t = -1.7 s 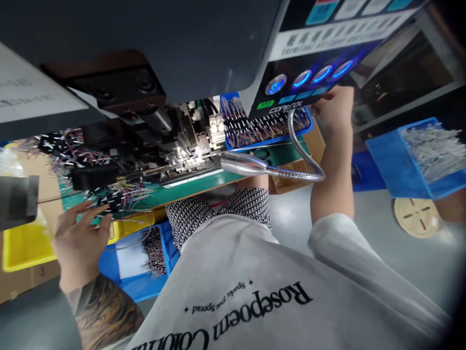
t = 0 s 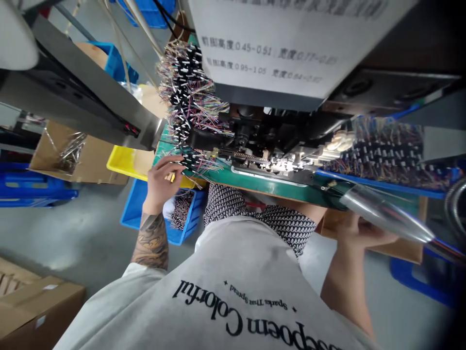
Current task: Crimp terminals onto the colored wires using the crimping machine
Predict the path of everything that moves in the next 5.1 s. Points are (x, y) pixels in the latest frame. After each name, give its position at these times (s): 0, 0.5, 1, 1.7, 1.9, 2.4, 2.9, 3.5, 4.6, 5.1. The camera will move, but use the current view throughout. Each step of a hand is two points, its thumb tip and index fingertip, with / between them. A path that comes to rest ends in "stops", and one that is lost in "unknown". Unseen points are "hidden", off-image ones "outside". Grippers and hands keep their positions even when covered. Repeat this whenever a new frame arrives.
colored wire bundle with black sleeve: hidden hidden hidden (207, 183) (251, 195) (265, 203) (268, 192) (265, 196) (259, 200) (262, 196)
left hand: (181, 171)/(187, 170) (182, 174)/(186, 176) (187, 177)/(189, 178) (206, 190)/(203, 187) (255, 203)/(255, 203) (268, 209)/(267, 203) (275, 192)/(272, 188) (272, 193)/(268, 190) (267, 176)/(261, 178) (270, 186)/(264, 185)

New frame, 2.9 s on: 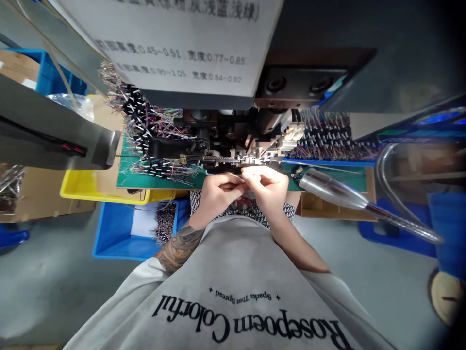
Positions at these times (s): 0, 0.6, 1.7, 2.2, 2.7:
colored wire bundle with black sleeve: (243, 190) (241, 194) (236, 199) (239, 194) (239, 191)
left hand: (249, 189)/(246, 185) (247, 190)/(243, 187) (238, 174)/(234, 178) (243, 183)/(239, 183) (244, 182)/(240, 179)
right hand: (245, 173)/(242, 172) (245, 172)/(244, 175) (234, 211)/(233, 216) (239, 207)/(238, 209) (245, 174)/(241, 177)

